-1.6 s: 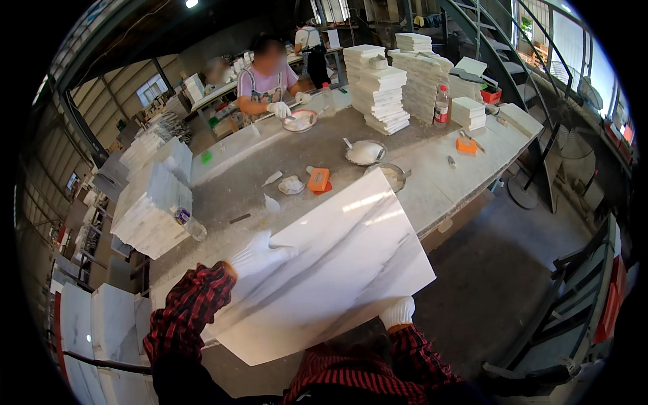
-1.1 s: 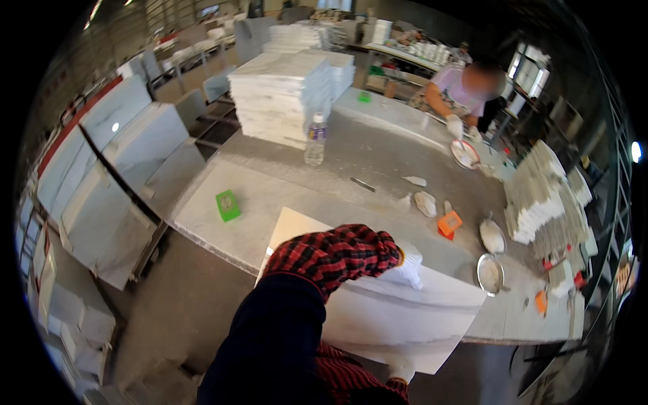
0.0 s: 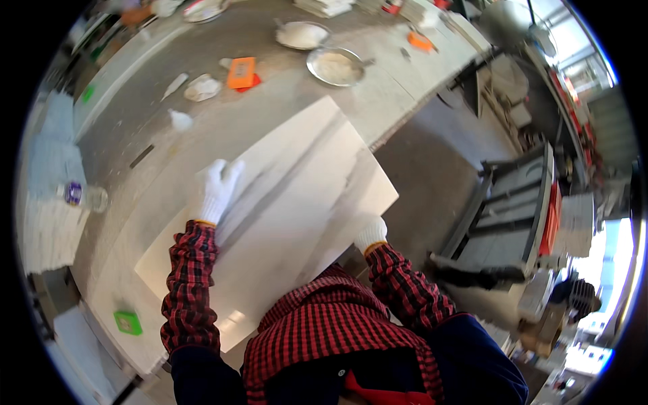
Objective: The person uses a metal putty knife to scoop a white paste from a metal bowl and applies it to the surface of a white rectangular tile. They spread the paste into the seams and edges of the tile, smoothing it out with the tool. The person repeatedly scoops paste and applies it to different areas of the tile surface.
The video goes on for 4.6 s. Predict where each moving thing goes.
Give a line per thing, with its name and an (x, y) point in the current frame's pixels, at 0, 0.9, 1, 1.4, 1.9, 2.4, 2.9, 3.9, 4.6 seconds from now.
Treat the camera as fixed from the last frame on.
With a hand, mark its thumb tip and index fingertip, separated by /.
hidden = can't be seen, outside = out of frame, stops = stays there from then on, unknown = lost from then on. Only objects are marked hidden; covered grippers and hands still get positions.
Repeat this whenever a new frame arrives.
white marble tile with grey veins: (278, 218) (263, 213) (272, 209) (273, 195) (288, 189) (311, 190) (312, 179) (312, 176) (296, 183)
metal putty knife blade: hidden hidden hidden (382, 179) (347, 180) (338, 184) (341, 197) (341, 195) (356, 203)
left hand: (244, 163)/(231, 173) (233, 186)/(211, 165) (279, 197)/(260, 165) (370, 220)/(367, 181) (323, 222)/(326, 181) (317, 168)/(297, 148) (315, 140)/(301, 122) (315, 141)/(306, 123) (320, 138)/(307, 120)
right hand: (354, 227)/(356, 226) (317, 209)/(320, 205) (325, 202)/(325, 199) (390, 190)/(384, 190) (362, 182)/(350, 183) (354, 185)/(339, 186) (355, 196)/(343, 196) (354, 192)/(342, 192) (370, 201)/(360, 199)

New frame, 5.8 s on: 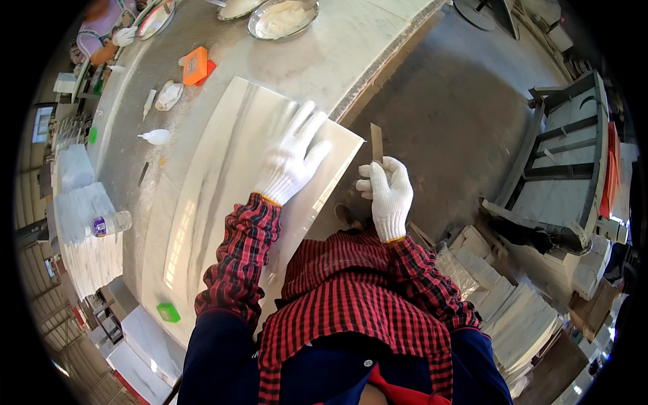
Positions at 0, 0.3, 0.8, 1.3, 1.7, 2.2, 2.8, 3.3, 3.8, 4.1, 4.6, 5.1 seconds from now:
metal putty knife blade: (377, 143) (368, 145) (372, 146) (381, 141) (373, 145) (367, 139) (364, 140) (380, 135) (347, 142) (339, 136) (340, 140) (363, 112)
right hand: (376, 165)/(376, 161) (365, 167)/(366, 160) (364, 169)/(366, 162) (370, 160)/(379, 159) (361, 167)/(371, 161) (359, 159)/(366, 156) (358, 168)/(367, 160) (380, 156)/(372, 160) (367, 146)/(347, 143) (365, 146)/(344, 143) (365, 147)/(345, 145) (386, 125)/(373, 102)

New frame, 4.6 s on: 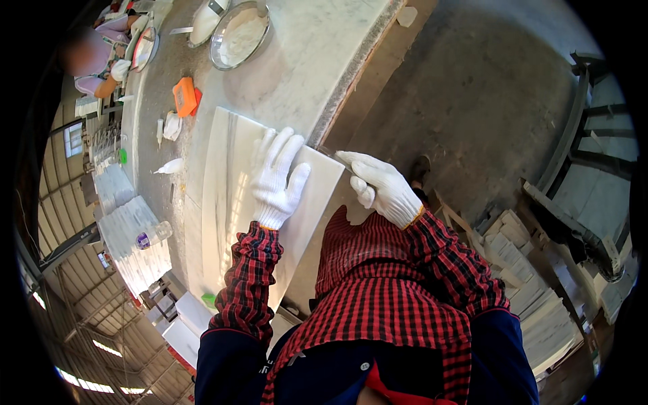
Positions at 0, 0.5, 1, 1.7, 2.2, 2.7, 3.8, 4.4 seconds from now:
white marble tile with grey veins: (251, 205) (257, 206) (257, 206) (267, 210) (270, 205) (266, 202) (249, 180) (242, 193)
metal putty knife blade: (332, 155) (333, 141) (354, 106) (310, 214) (317, 196) (307, 197) (192, 170) (201, 181)
left hand: (303, 164)/(298, 139) (298, 141)/(311, 128) (270, 189)/(277, 191) (220, 221)/(204, 212) (217, 226)/(202, 221) (201, 227)/(206, 221) (233, 258)/(243, 249) (215, 260)/(213, 266)
right hand: (358, 162)/(340, 157) (357, 158)/(345, 123) (370, 136)/(369, 102) (318, 230)/(320, 229) (321, 212)/(318, 212) (313, 209)/(310, 208) (208, 173)/(217, 164) (210, 180)/(217, 173)

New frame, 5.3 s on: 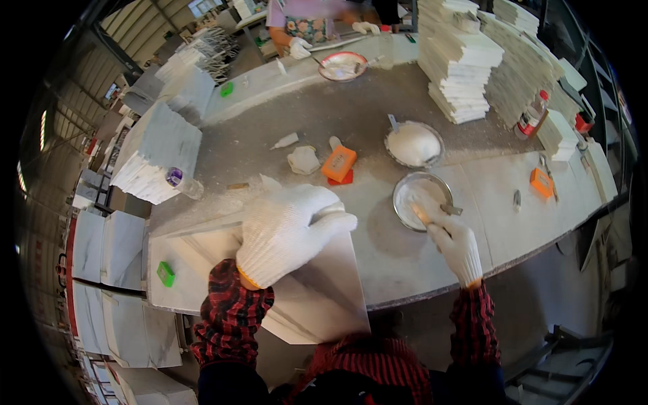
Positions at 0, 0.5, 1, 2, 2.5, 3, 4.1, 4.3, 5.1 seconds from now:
white marble tile with grey veins: (299, 281) (303, 280) (301, 277) (287, 278) (285, 272) stops
metal putty knife blade: (421, 215) (415, 204) (421, 217) (415, 198) (378, 198) (368, 199) (367, 204) (363, 204) (374, 199)
left hand: (346, 222)/(329, 216) (336, 218)/(327, 209) (334, 211)/(326, 202) (338, 209)/(334, 196) (334, 208)/(346, 161) (330, 210)/(350, 161) (333, 211)/(355, 169) stops
right hand: (431, 230)/(429, 223) (428, 208)/(426, 205) (432, 224)/(430, 220) (433, 207)/(424, 202) (406, 209)/(398, 206) (396, 214)/(391, 209) (397, 220)/(388, 209) (395, 218)/(387, 208) (407, 199)/(396, 196)

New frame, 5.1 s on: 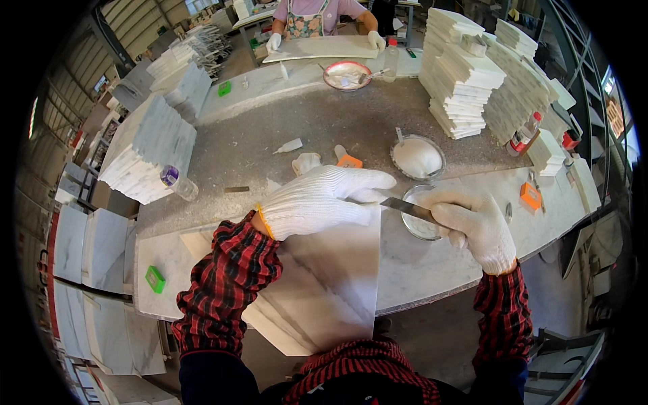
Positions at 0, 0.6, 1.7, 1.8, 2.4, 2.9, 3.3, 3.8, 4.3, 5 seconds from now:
metal putty knife blade: (407, 209) (434, 204) (436, 212) (438, 211) (407, 211) (403, 212) (403, 212) (413, 212) (436, 213) (396, 204)
right hand: (439, 210)/(425, 207) (459, 205)/(444, 204) (451, 223)/(444, 215) (454, 223)/(447, 215) (432, 220)/(422, 212) (430, 225)/(422, 214) (430, 223)/(421, 209) (440, 221)/(429, 207) (453, 221)/(450, 209) (428, 198)/(415, 191)

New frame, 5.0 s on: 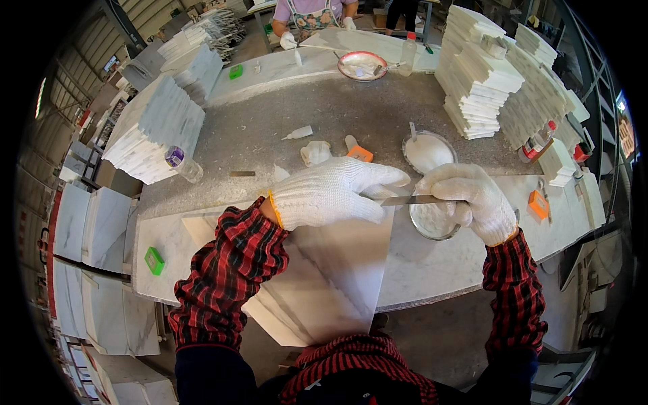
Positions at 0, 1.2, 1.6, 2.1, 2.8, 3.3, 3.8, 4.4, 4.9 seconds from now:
white marble tile with grey veins: (312, 270) (311, 269) (310, 269) (313, 270) (253, 248) (260, 248) (308, 268) (317, 274) (316, 273)
metal putty knife blade: (407, 200) (417, 197) (410, 202) (456, 216) hidden hidden hidden (442, 232) (442, 232)
small white squeeze bottle with nozzle: (279, 173) (279, 173) (279, 173) (279, 173) (279, 173) (283, 177) (318, 147) (459, 225) (455, 217)
left hand: (379, 215)/(398, 178) (379, 214)/(397, 180) (379, 215)/(400, 181) (384, 212)/(402, 184) (401, 211)/(409, 200) (402, 233)/(428, 193) (383, 210)/(405, 193) (385, 216)/(402, 188) (383, 208)/(399, 181)
right hand: (441, 198)/(428, 189) (447, 187)/(431, 184) (441, 195)/(425, 194) (473, 206)/(462, 207) (440, 215)/(438, 206) (297, 185)/(298, 167) (325, 166)/(321, 165) (465, 228)/(447, 211) (461, 208)/(440, 202)

